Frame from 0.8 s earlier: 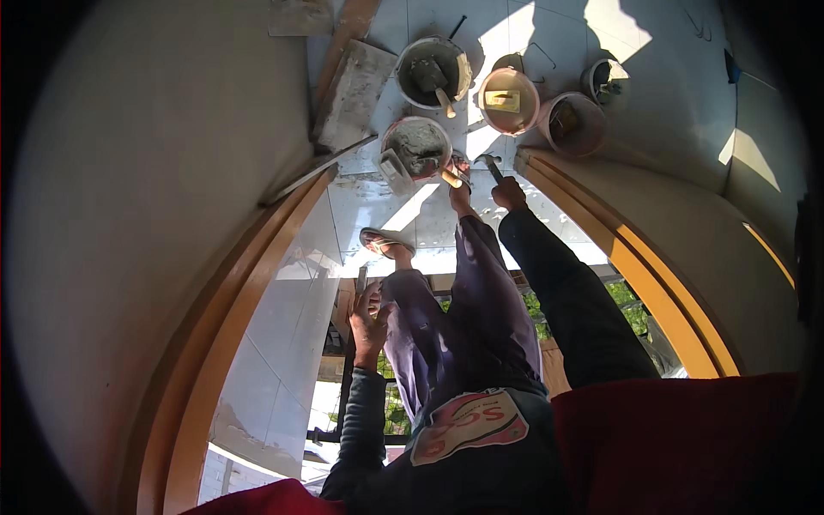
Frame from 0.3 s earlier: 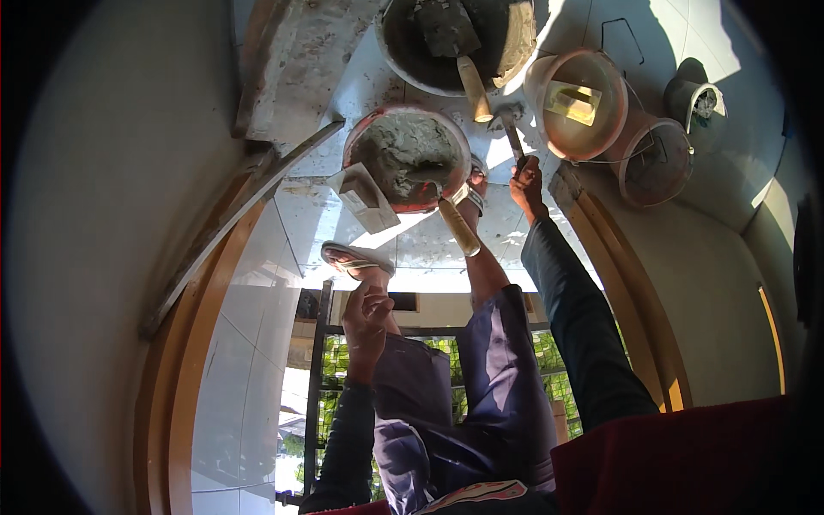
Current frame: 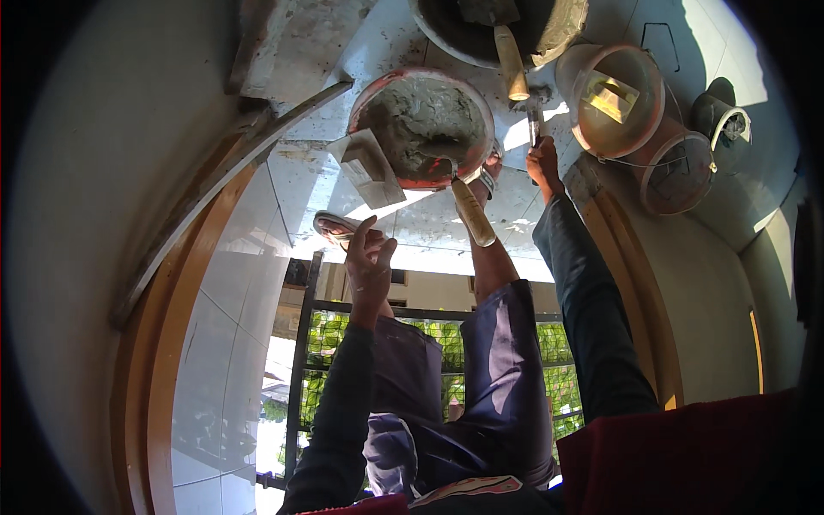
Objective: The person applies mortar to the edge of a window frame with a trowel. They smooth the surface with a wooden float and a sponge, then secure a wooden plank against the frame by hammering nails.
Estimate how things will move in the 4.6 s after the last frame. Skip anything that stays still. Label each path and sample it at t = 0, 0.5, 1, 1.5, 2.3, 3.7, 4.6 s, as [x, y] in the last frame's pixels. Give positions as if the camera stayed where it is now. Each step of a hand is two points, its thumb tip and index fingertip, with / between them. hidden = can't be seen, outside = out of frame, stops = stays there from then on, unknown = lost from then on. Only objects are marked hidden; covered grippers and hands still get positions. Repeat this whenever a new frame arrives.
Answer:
claw hammer: [534, 118] [518, 132] [518, 132] [518, 132] [518, 132] [518, 132] hidden
large pale bucket of dark mortar: [497, 15] [497, 15] [497, 15] [497, 15] [454, 1] outside outside
wide-bladed trowel with wooden handle: [501, 28] [501, 28] [501, 28] [501, 28] [501, 28] [397, 491] outside
yellow sponge float: [608, 97] [596, 99] [585, 106] [599, 112] stops
left hand: [391, 241]/[374, 218] [379, 226]/[358, 201] [400, 210]/[376, 181] [441, 226]/[426, 197] outside [308, 505]/[275, 506] outside
right hand: [527, 148]/[529, 144] [571, 115]/[591, 100] [584, 114]/[588, 88] [564, 85]/[570, 75] [529, 68]/[533, 50] [422, 503]/[422, 498] outside

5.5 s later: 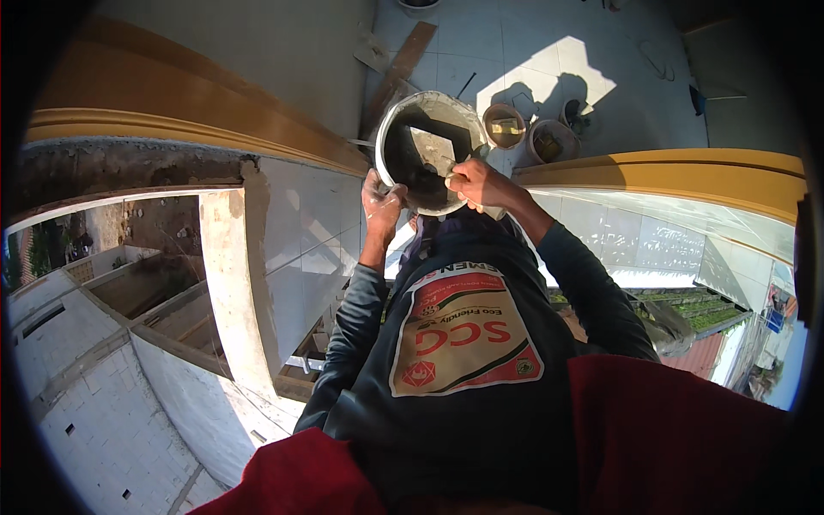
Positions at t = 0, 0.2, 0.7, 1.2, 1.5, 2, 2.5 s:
large pale bucket of dark mortar: [430, 152] [444, 146] [514, 141] [566, 119] [553, 85] [531, 45] [574, 31]
wide-bladed trowel with wooden handle: [445, 165] [461, 152] [530, 132] [587, 109] [573, 82] [547, 32] [582, 15]
left hand: [403, 188]/[398, 175] [414, 174]/[410, 161] [497, 135]/[491, 124] [551, 84]/[546, 77] [545, 46]/[539, 39] outside outside
right hand: [450, 181]/[459, 186] [463, 176]/[472, 172] [532, 154]/[534, 151] [580, 119]/[581, 121] [574, 86]/[576, 87] [543, 35]/[543, 38] [571, 11]/[573, 13]

